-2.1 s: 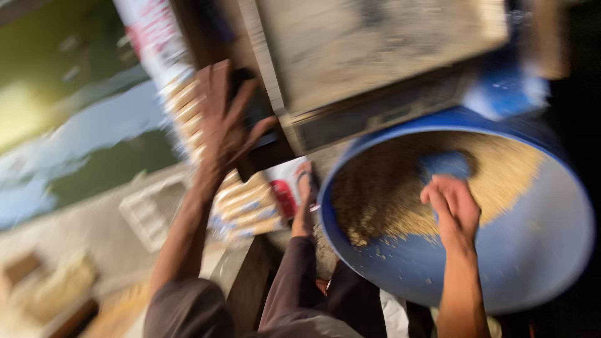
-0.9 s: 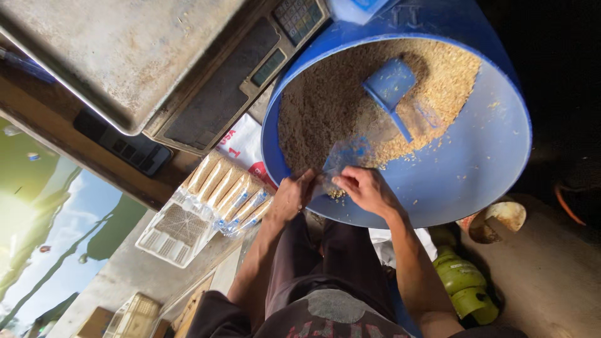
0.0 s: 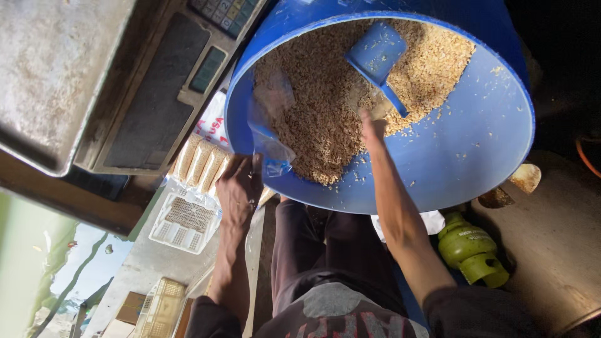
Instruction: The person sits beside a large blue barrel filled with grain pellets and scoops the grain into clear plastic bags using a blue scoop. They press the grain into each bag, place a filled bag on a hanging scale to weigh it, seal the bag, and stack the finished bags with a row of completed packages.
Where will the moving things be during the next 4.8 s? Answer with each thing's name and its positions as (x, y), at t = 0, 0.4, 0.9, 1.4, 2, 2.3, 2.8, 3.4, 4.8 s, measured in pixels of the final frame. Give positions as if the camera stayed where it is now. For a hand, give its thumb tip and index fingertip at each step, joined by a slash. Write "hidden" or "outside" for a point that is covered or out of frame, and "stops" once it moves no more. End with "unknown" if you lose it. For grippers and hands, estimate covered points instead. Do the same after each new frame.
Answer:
blue plastic scoop: (377, 54) (377, 54) (377, 54) (377, 54) (337, 78) (321, 88) (377, 135) (442, 123) (455, 114)
clear plastic funnel: (367, 100) (365, 131) (388, 210) (322, 169) (290, 187) (283, 182) (290, 126) (350, 139) (360, 148)
clear plastic bag with blue print: (271, 131) (296, 141) (320, 136) (305, 114) (285, 132) (274, 110) (291, 110) (306, 110) (316, 108)
left hand: (262, 155)/(259, 146) (294, 157)/(293, 141) (323, 156)/(323, 144) (305, 158)/(305, 144) (265, 159)/(256, 150) (255, 147)/(247, 136) (279, 114)/(271, 97) (321, 118)/(323, 108) (334, 136)/(340, 121)
right hand: (355, 95)/(360, 113) (367, 130)/(374, 125) (459, 213)/(413, 181) (350, 169)/(337, 145) outside/(337, 1) (318, 103)/(329, 104) (358, 144)/(351, 155) (392, 149)/(400, 136) (415, 150)/(426, 136)

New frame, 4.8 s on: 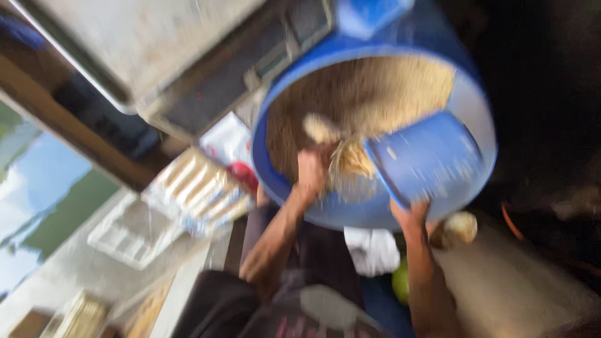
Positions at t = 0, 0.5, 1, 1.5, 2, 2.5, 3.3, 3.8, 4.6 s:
blue plastic scoop: (424, 159) (428, 170) (415, 169) (397, 138) (372, 108) stops
clear plastic funnel: (353, 169) (359, 163) (352, 165) (369, 152) hidden hidden (376, 138) stops
clear plastic bag with blue print: (320, 130) (325, 131) (324, 128) (325, 126) (356, 138) (371, 150) (381, 14) outside (230, 13)
left hand: (332, 156)/(338, 144) (331, 156)/(335, 152) (328, 149)/(334, 151) (327, 142)/(331, 133) (342, 187)/(324, 137) (342, 197)/(326, 146) (301, 108)/(274, 46) (208, 71)/outside (206, 84)/(143, 14)
right hand: (392, 183)/(402, 173) (387, 188)/(402, 176) (386, 184)/(399, 171) (393, 184)/(410, 161) (374, 154)/(378, 153) (408, 163)/(411, 174) outside outside (551, 38)/(529, 54)

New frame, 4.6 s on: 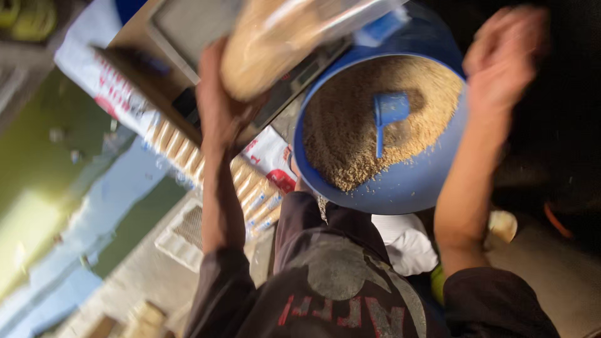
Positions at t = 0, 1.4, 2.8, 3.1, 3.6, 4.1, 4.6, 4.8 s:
clear plastic bag with blue print: (282, 39) (362, 142) (387, 145) (411, 182) (252, 196) (244, 192) stops
left hand: (265, 88)/(231, 46) (342, 136)/(343, 111) (392, 155)/(378, 132) (390, 189)/(381, 160) (234, 224)/(232, 215) (231, 197)/(219, 203) (245, 193)/(229, 203) (287, 179)/(278, 171)
right hand: (510, 27)/(498, 40) (446, 136)/(432, 128) (424, 149)/(418, 137) (392, 132)/(378, 138) (254, 159)/(252, 166) (241, 178)/(249, 163) (262, 165)/(268, 168) (292, 175)/(290, 173)

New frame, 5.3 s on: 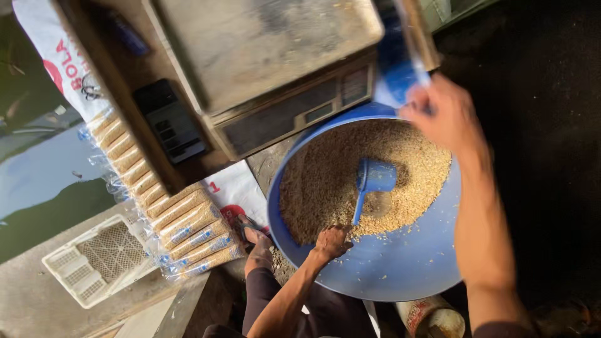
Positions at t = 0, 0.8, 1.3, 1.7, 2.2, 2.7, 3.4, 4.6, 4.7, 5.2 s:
blue plastic scoop: (376, 177) (376, 177) (376, 177) (376, 177) (376, 177) (376, 177) (376, 177) (374, 218) (388, 220) (412, 220)
clear plastic funnel: (377, 202) (377, 202) (377, 202) (377, 202) (379, 206) (411, 256) (320, 215) (321, 188) (328, 191) (354, 209)
clear plastic bag with blue print: (409, 61) (369, 159) (344, 201) (313, 204) (319, 177) (349, 183) (299, 182) hidden hidden (320, 175)
left hand: (364, 248)/(363, 225) (348, 182)/(353, 192) (332, 213)/(331, 214) (315, 223)/(308, 211) (296, 208)/(312, 186) (337, 213)/(347, 203) (305, 201)/(306, 196) (309, 181)/(306, 178) (313, 184)/(311, 176) (339, 196)/(339, 186)
right hand: (405, 112)/(417, 102) (364, 182)/(361, 172) (336, 224)/(344, 216) (326, 227)/(330, 223) (383, 203)/(387, 204) (426, 255)/(422, 250) (346, 195)/(352, 193) (360, 230)/(351, 232) (368, 234)/(356, 227) (379, 244)/(388, 238)

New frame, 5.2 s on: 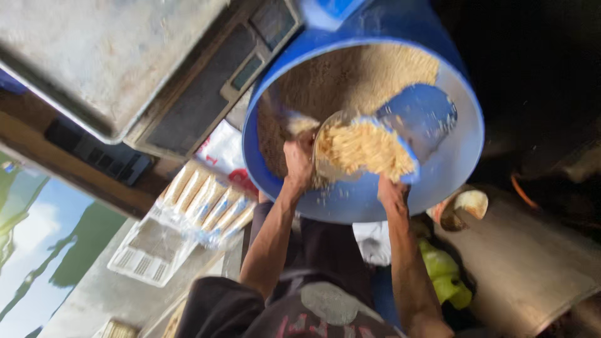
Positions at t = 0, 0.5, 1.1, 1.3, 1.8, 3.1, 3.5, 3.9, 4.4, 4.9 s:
blue plastic scoop: (409, 130) (436, 139) (433, 138) (428, 139) (427, 144) (420, 158) (417, 157) (411, 129) (331, 91) (331, 91)
clear plastic funnel: (340, 147) (360, 156) (359, 159) (359, 162) (350, 153) (357, 152) (348, 166) (375, 140) hidden hidden
clear plastic bag with blue print: (296, 122) (316, 124) (316, 125) (317, 127) (315, 123) (315, 125) (316, 127) (315, 128) (341, 134) (357, 135)
left hand: (322, 137)/(319, 126) (329, 150)/(334, 138) (331, 149)/(335, 143) (329, 148)/(334, 142) (325, 150)/(330, 137) (338, 145)/(338, 136) (331, 149)/(333, 139) (326, 144)/(327, 134) (343, 152)/(331, 124) (336, 171)/(313, 128)
right hand: (382, 164)/(389, 155) (400, 172)/(404, 160) (399, 167)/(407, 155) (398, 171)/(404, 160) (392, 174)/(397, 161) (394, 188)/(409, 170) (387, 190)/(407, 169) (400, 178)/(427, 151) (359, 152)/(362, 154) (388, 143)/(387, 143)

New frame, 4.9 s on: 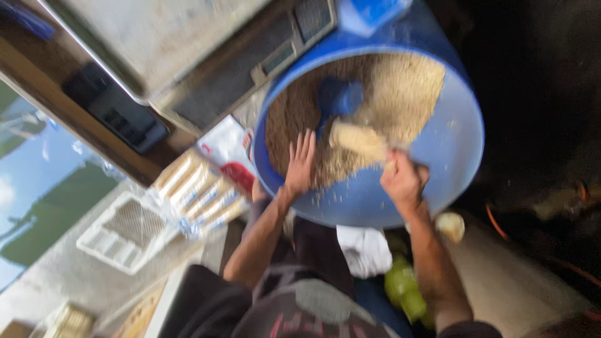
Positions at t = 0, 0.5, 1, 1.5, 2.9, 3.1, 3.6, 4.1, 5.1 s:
clear plastic bag with blue print: (362, 141) (440, 144) outside outside (329, 157) (339, 148) (343, 145) (337, 144) (279, 218)
left hand: (335, 173)/(320, 129) (364, 155)/(347, 108) (217, 62)/outside (237, 42)/outside (316, 152)/(310, 126) (318, 144)/(320, 118) (316, 137)/(321, 112) (326, 148)/(324, 119) (268, 235)/(235, 220)
right hand: (389, 153)/(388, 152) (528, 165)/(527, 168) outside outside (365, 163)/(363, 153) (387, 173)/(385, 160) (394, 171)/(393, 151) (350, 164)/(356, 150) (268, 147)/(249, 158)

